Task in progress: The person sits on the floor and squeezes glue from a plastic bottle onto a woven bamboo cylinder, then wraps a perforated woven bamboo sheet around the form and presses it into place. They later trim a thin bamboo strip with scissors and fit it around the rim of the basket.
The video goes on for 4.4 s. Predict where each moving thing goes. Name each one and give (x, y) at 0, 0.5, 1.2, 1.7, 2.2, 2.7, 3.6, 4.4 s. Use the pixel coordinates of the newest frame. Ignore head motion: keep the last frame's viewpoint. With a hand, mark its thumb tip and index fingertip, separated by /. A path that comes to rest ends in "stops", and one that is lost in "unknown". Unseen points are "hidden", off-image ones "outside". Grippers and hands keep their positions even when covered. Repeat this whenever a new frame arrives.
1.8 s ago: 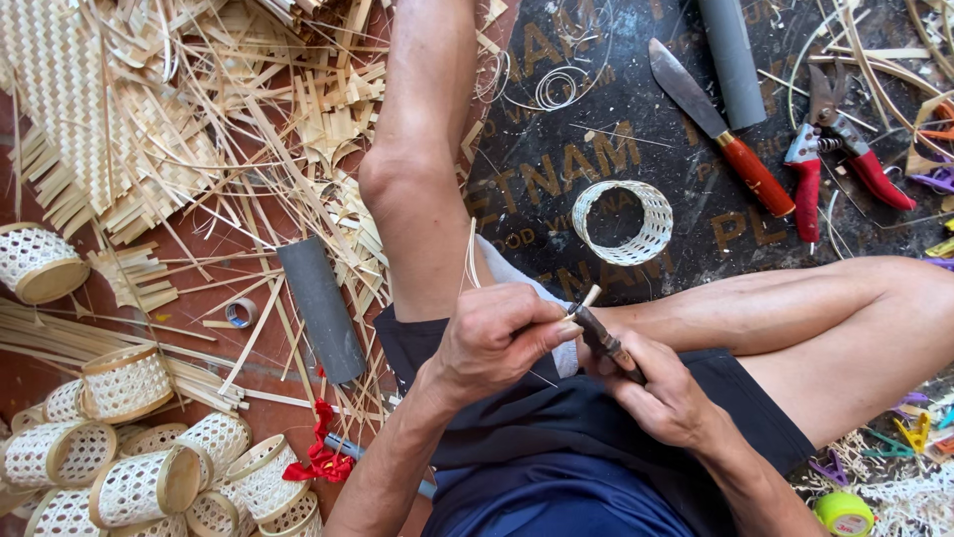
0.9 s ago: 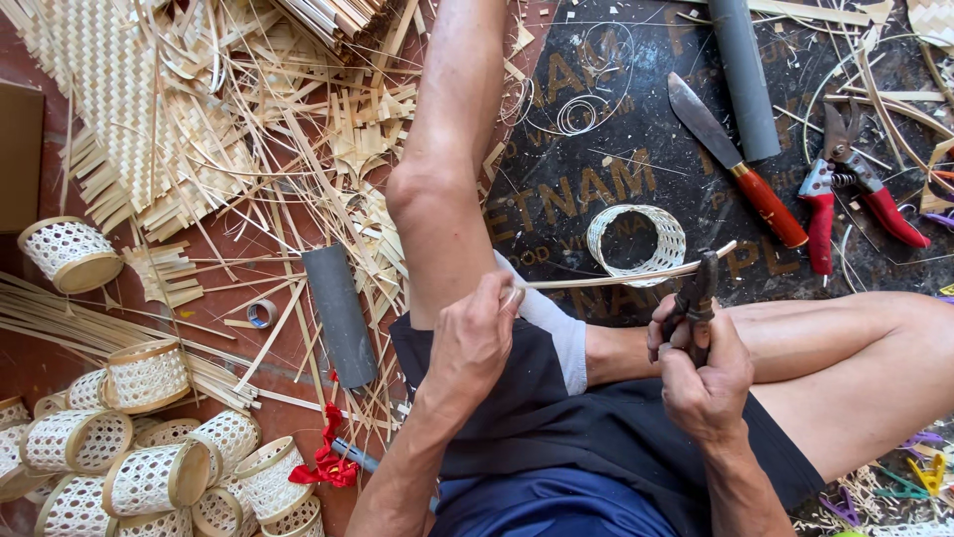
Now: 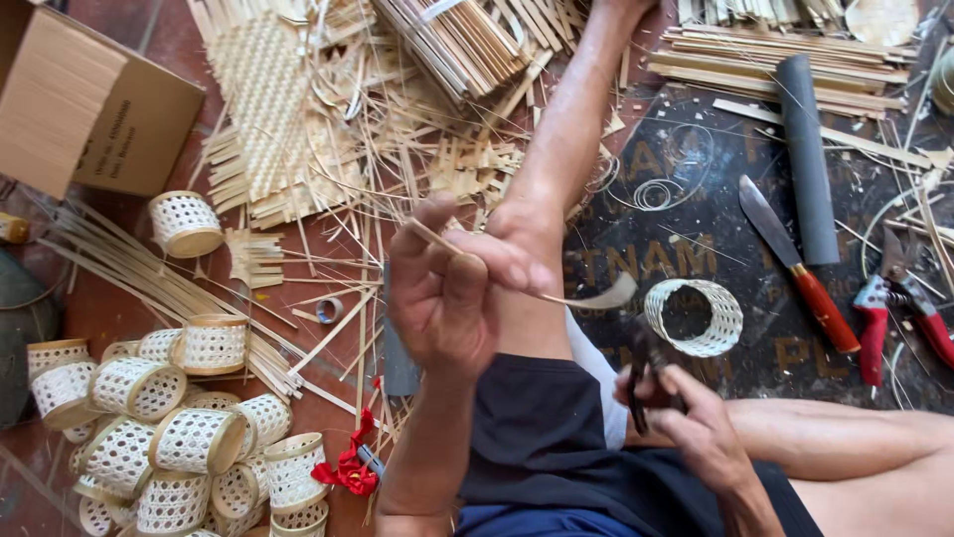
thin bamboo strip: (522, 286) (539, 341) (538, 347) (535, 343) (535, 347) (552, 355) (509, 274) (536, 304)
dark metal pliers: (650, 376) (668, 367) (654, 388) (643, 384) (637, 388) (632, 405) (903, 198) (885, 201)
red-handled pruning shears: (891, 298) (891, 298) (891, 298) (891, 298) (891, 298) (891, 298) (891, 298) (765, 425)
left hand: (451, 279)/(449, 221) (615, 353)/(630, 329) (615, 370)/(620, 357) (611, 362)/(608, 354) (606, 365)/(603, 357) (613, 393)/(608, 383) (508, 282)/(509, 279) (608, 318)/(611, 311)
right hand: (653, 417)/(642, 396) (660, 399)/(683, 370) (647, 426)/(643, 423) (632, 415)/(630, 408) (631, 422)/(645, 421) (638, 443)/(635, 435) (909, 237)/(953, 239) (729, 437)/(758, 373)

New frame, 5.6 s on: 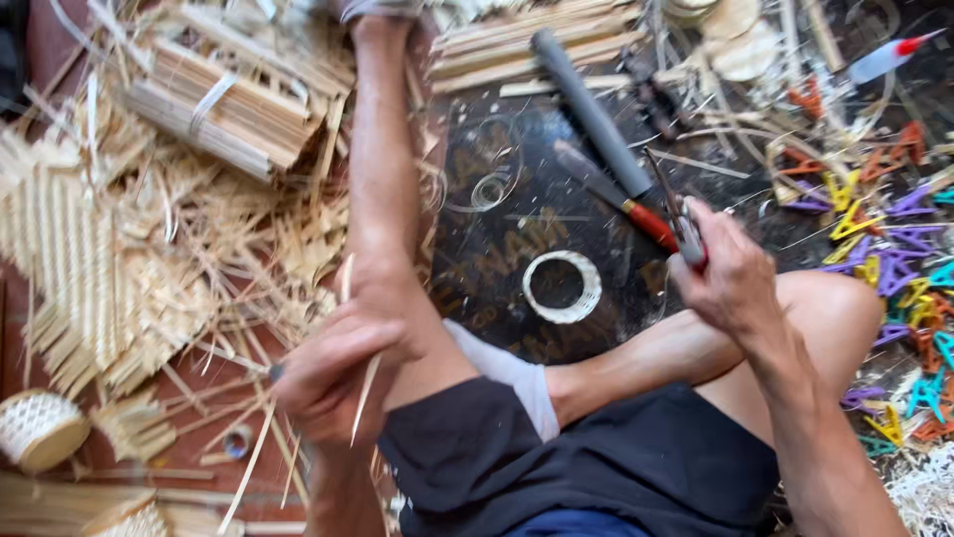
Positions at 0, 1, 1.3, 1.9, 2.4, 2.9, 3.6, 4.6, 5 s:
thin bamboo strip: (362, 351) (687, 299) (784, 298) (648, 354) (577, 351) (580, 322) (582, 373) (572, 299) (563, 291)
red-handled pruning shears: (681, 224) (707, 227) stops
left hand: (402, 349)/(395, 329) (498, 295)/(526, 281) (586, 326)/(575, 321) (503, 322)/(513, 307) (466, 180)/(470, 162) (435, 302)/(462, 281) (440, 356)/(464, 345) (545, 391)/(562, 366) (552, 379)/(565, 357)
right hand: (676, 259)/(687, 205) (859, 310)/(828, 307) outside/(940, 359) (820, 351)/(790, 340) (727, 331)/(702, 322) (761, 308)/(732, 295) (722, 323)/(694, 330) (615, 376)/(614, 358) (608, 364)/(606, 350)

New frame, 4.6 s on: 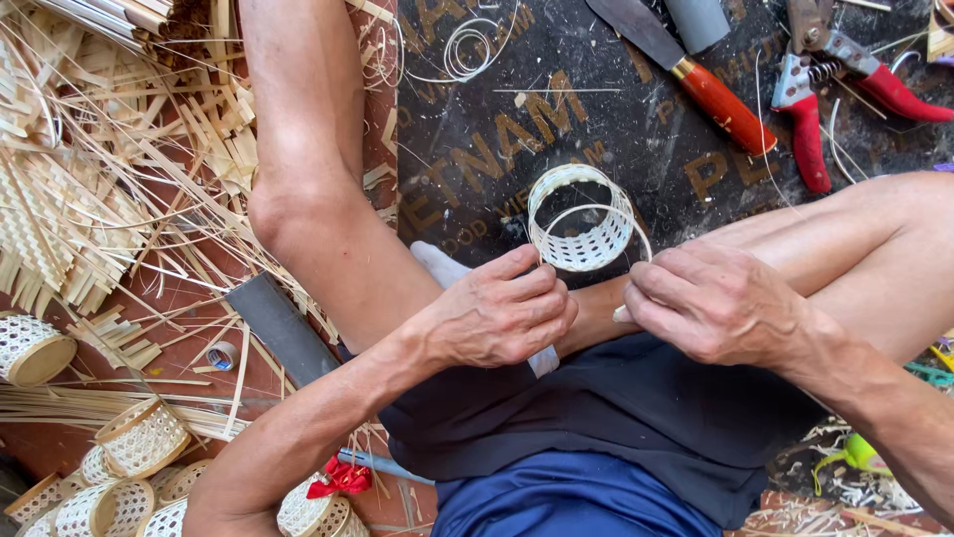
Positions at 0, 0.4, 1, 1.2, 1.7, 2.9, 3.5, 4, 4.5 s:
thin bamboo strip: (590, 207) (578, 192) (586, 175) (586, 170) (581, 181) (578, 225) (583, 189) (587, 180) (590, 194)
left hand: (545, 331)/(569, 302) (556, 313)/(574, 286) (564, 291)/(581, 266) (571, 281)/(578, 254) (568, 273)/(570, 268) (566, 317)/(571, 276) (555, 292)/(549, 283) (561, 276)/(552, 274) (562, 289)/(551, 282)
right hand: (640, 316)/(642, 294) (633, 293)/(631, 276) (634, 286)/(632, 271) (633, 283)/(632, 269) (629, 285)/(627, 270) (605, 310)/(615, 287) (601, 283)/(603, 277) (607, 273)/(609, 271) (620, 271)/(616, 271)

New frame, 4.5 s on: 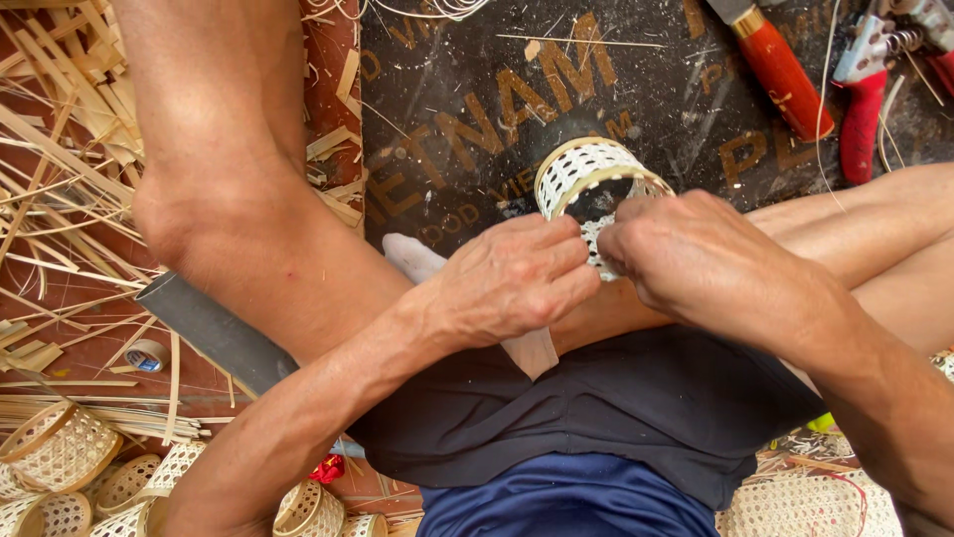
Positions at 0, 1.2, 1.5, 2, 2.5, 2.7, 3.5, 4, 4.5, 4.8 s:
thin bamboo strip: (608, 173) (596, 190) (595, 199) (587, 212) (584, 218) (585, 218) (582, 213) (596, 200) (611, 208) (609, 206)
perforated woven bamboo cylinder: (599, 201) (594, 209) (592, 214) (588, 217) (584, 218) (583, 218) (582, 216) (594, 211) (604, 217) (601, 219)
left hand: (573, 290)/(563, 285) (569, 303)/(591, 272) (561, 300)/(573, 279) (555, 301)/(556, 285) (560, 311)/(556, 290) (563, 307)/(559, 284) (560, 311)/(559, 290) (529, 293)/(533, 261) (539, 287)/(552, 263) (539, 306)/(540, 283)
right hand: (634, 265)/(629, 263) (640, 292)/(619, 260) (635, 288)/(619, 271) (633, 297)/(611, 268) (610, 277)/(619, 266) (608, 276)/(618, 264) (625, 285)/(603, 258) (625, 300)/(600, 266) (633, 315)/(608, 283) (643, 305)/(616, 278)

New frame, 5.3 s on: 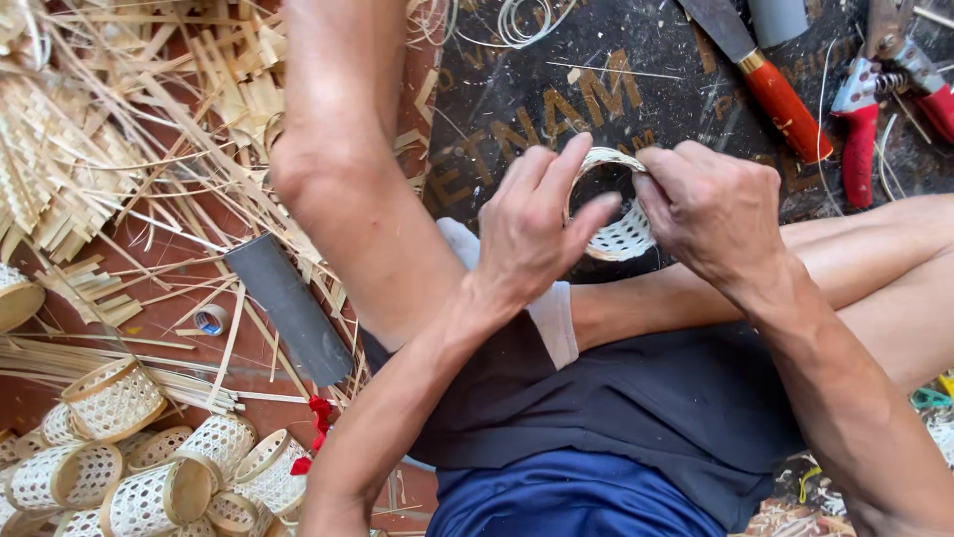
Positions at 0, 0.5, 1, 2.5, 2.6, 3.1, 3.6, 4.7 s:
thin bamboo strip: (608, 155) (616, 154) hidden (617, 187) (622, 191) (632, 190) (615, 183) (594, 204)
perforated woven bamboo cylinder: (613, 204) (615, 205) (595, 271) (603, 231) (603, 234) (616, 232) (614, 225) (596, 236)
left hand: (599, 205)/(579, 154) (591, 178)/(597, 154) (599, 288)/(577, 270) (606, 196)/(594, 181) (614, 196)/(606, 187) (614, 190)/(600, 187) (600, 224)/(558, 180) (556, 256)/(547, 224)
right hand: (640, 175)/(646, 165) (630, 163)/(659, 176) (636, 277)/(646, 257) (632, 228)/(647, 209) (632, 234)/(646, 213) (633, 217)/(652, 205) (656, 228)/(678, 209) (645, 263)/(656, 242)

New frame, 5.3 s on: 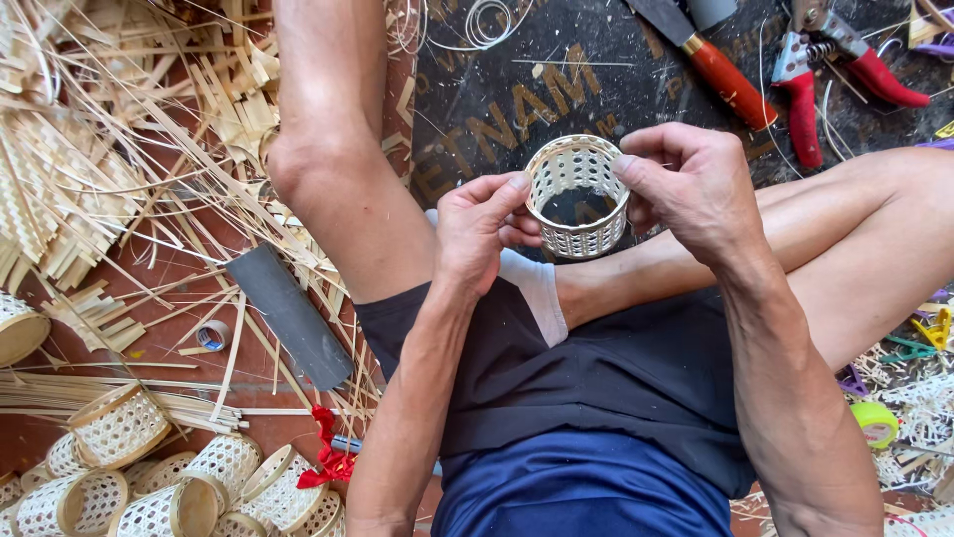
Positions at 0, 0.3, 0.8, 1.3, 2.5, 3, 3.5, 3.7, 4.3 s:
perforated woven bamboo cylinder: (577, 195) (580, 212) (580, 193) (600, 212) (587, 149) (591, 155) (591, 159) (589, 163) (587, 166)
round woven bamboo disc: hidden hidden hidden outside (595, 156) (598, 163) (594, 161) (590, 162) (586, 167)
left hand: (520, 180)/(531, 181) (513, 177)/(524, 191) (540, 198)/(537, 190) (564, 231)/(552, 208) (539, 143)/(543, 121) (541, 153)/(544, 130) (546, 160)/(549, 130) (556, 168)/(550, 126) (563, 196)/(538, 135)
right hand: (620, 159)/(615, 158) (624, 168)/(616, 152) (626, 177)/(623, 152) outside (641, 159)/(643, 139) (645, 166)/(647, 150) (632, 169)/(636, 151) (628, 168)/(634, 152) (614, 168)/(632, 137)

